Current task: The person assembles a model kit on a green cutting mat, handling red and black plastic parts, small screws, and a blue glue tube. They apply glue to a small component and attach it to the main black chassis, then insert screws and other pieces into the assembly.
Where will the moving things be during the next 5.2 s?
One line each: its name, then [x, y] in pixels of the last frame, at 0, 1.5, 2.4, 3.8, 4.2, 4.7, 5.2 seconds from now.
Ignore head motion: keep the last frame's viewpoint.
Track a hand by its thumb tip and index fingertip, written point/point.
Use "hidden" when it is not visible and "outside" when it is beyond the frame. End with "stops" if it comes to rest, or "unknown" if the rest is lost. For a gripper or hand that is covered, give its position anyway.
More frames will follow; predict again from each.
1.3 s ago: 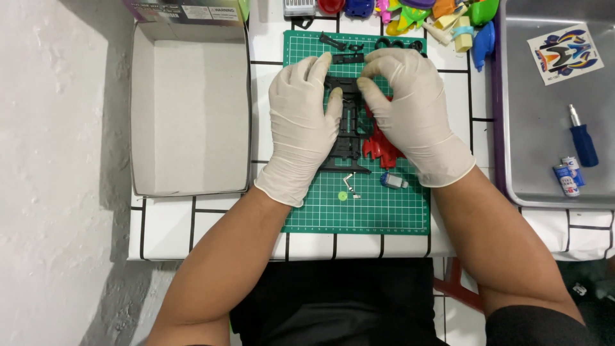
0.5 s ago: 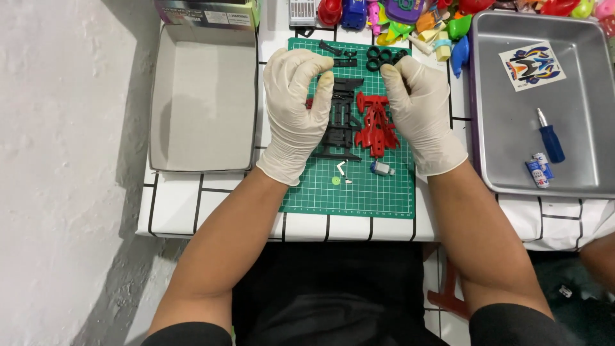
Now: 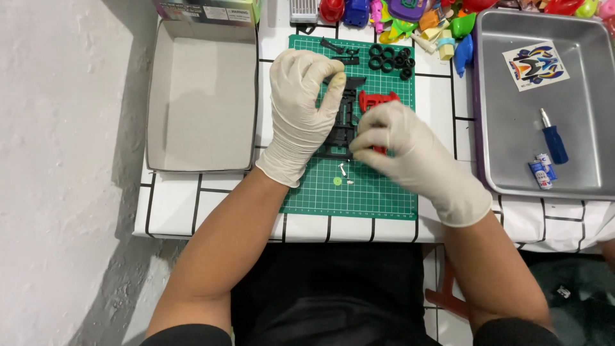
L-shaped metal contact: [342, 169] [360, 87] [362, 102] [344, 127] [344, 128] [344, 130] [342, 135]
left hand: [338, 70]/[340, 71] [360, 82]/[359, 75] [362, 88]/[365, 84] [333, 106]/[327, 64] stops
right hand: [353, 153]/[354, 157] [376, 91]/[373, 74] [367, 89]/[369, 89] [349, 122]/[353, 129] [352, 126]/[347, 126] [347, 128]/[348, 130] [353, 113]/[345, 109]

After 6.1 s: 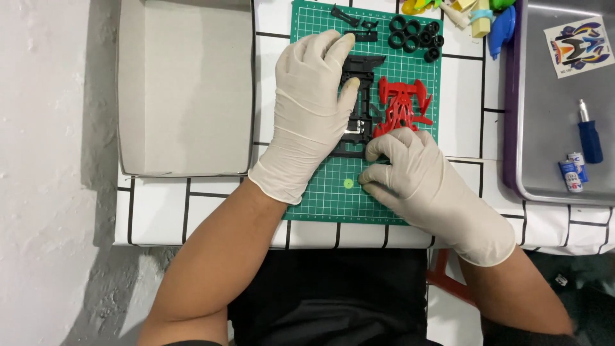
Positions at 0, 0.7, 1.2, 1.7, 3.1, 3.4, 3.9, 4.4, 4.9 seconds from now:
black plastic chassis: [357, 108] [384, 115] [384, 115] [384, 115] [384, 115] [384, 115] [352, 106] [348, 107] [346, 109]
small metal contact clip: [361, 182] [392, 88] [397, 91] [389, 94] [394, 92] [395, 89] [360, 118] hidden hidden
left hand: [352, 80]/[350, 37] [393, 79]/[396, 75] [395, 83]/[395, 81] [388, 83]/[389, 77] [395, 85]/[398, 70] [392, 84]/[395, 69] [345, 86]/[332, 29] [345, 89]/[328, 34] [345, 89]/[328, 35]
right hand: [362, 181]/[366, 180] [394, 88]/[396, 84] [399, 88]/[398, 81] [389, 91]/[392, 86] [399, 87]/[405, 89] [404, 82]/[404, 88] [361, 115]/[366, 123] [348, 114]/[356, 116] [353, 109]/[361, 115]

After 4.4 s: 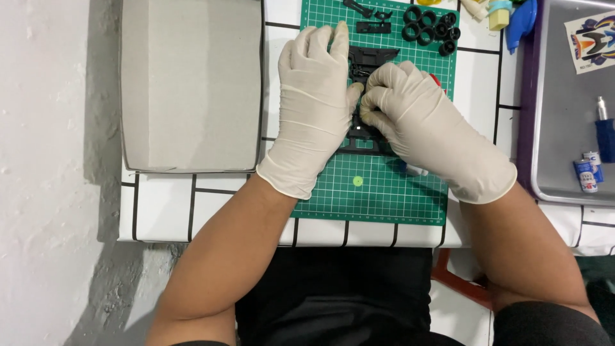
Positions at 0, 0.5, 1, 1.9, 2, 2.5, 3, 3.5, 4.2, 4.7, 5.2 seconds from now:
black plastic chassis: [361, 102] [359, 104] [360, 105] [361, 108] [361, 108] [359, 109] [364, 102] [362, 102] [370, 102] stops
left hand: [357, 83]/[341, 25] [357, 83]/[341, 26] [355, 84]/[343, 24] [354, 85]/[345, 26] [355, 85]/[345, 26] [356, 85]/[346, 24] [355, 86]/[345, 25] [354, 86]/[346, 26] [351, 81]/[357, 47] [350, 76]/[360, 56] [361, 55]/[360, 4]
right hand: [360, 109]/[368, 111] [366, 104]/[374, 111] [362, 111]/[359, 104] [364, 116]/[357, 105] [366, 114]/[361, 109] [367, 111]/[366, 113] [387, 119]/[364, 119] [390, 121]/[364, 113] [418, 78]/[398, 63] [411, 77]/[392, 56] [485, 29]/outside

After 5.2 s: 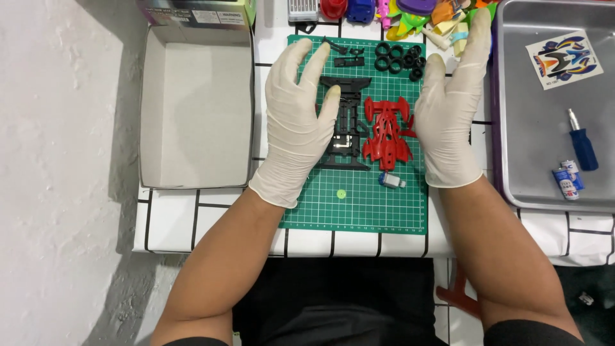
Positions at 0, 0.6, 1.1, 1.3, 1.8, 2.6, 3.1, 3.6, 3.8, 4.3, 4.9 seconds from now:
black rectangular cover plate: [349, 62] [349, 62] [349, 62] [349, 62] [350, 64] [365, 76] [358, 73] [358, 84] [357, 85] [349, 88] [344, 92]
left hand: [332, 85]/[324, 47] [316, 89]/[317, 57] [320, 79]/[329, 77] [320, 76]/[327, 75] [320, 75]/[327, 72] [356, 91]/[353, 72] [335, 82]/[339, 66] [336, 84]/[341, 70] [335, 86]/[341, 71] [332, 93]/[339, 83] [330, 96]/[335, 83]
right hand: [439, 58]/[482, 16] [437, 49]/[432, 42] [381, 61]/[377, 56] [362, 58]/[361, 50] [361, 58]/[360, 59] [366, 78]/[365, 75] [383, 77]/[386, 42] [370, 92]/[369, 67] [372, 89]/[368, 69] [364, 93]/[359, 77] [360, 97]/[352, 87]

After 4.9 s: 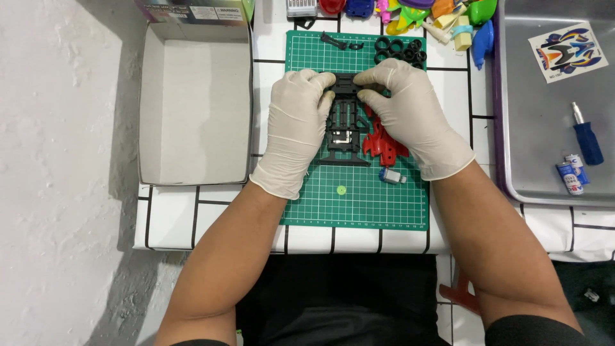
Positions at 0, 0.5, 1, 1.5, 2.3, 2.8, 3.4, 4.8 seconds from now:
black plastic chassis: [344, 119] [344, 119] [348, 118] [348, 118] [345, 98] [344, 91] [348, 88] [354, 93]
black rectangular cover plate: [345, 86] [344, 87] [343, 87] [344, 87] [349, 64] [346, 65] [349, 62] [356, 77]
left hand: [330, 91]/[335, 78] [331, 92]/[334, 81] [330, 94]/[334, 83] [334, 90]/[331, 91] [338, 71]/[325, 56] [335, 69]/[331, 59] [334, 73]/[333, 58] [349, 84]/[340, 52]
right hand: [361, 92]/[353, 82] [361, 92]/[352, 82] [360, 91]/[352, 79] [359, 92]/[351, 79] [362, 80]/[369, 62] [358, 75]/[377, 57] [365, 76]/[373, 66] [365, 90]/[367, 71]

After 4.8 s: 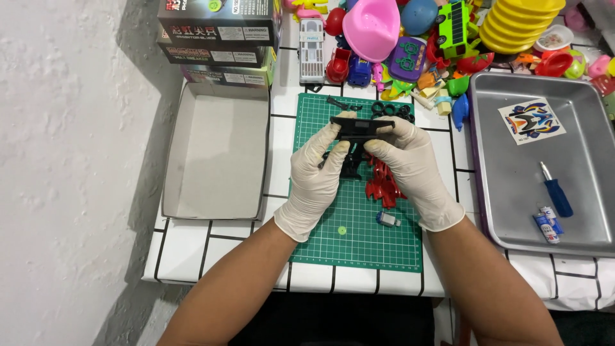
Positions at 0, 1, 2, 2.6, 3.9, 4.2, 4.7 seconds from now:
left hand: [352, 140]/[345, 115] [345, 142]/[339, 136] [342, 138]/[337, 134] [342, 135]/[336, 130] [343, 134]/[337, 127] stops
right hand: [364, 144]/[366, 129] [363, 151]/[367, 135] [365, 146]/[364, 136] [360, 145]/[361, 134] [358, 141]/[357, 138] stops

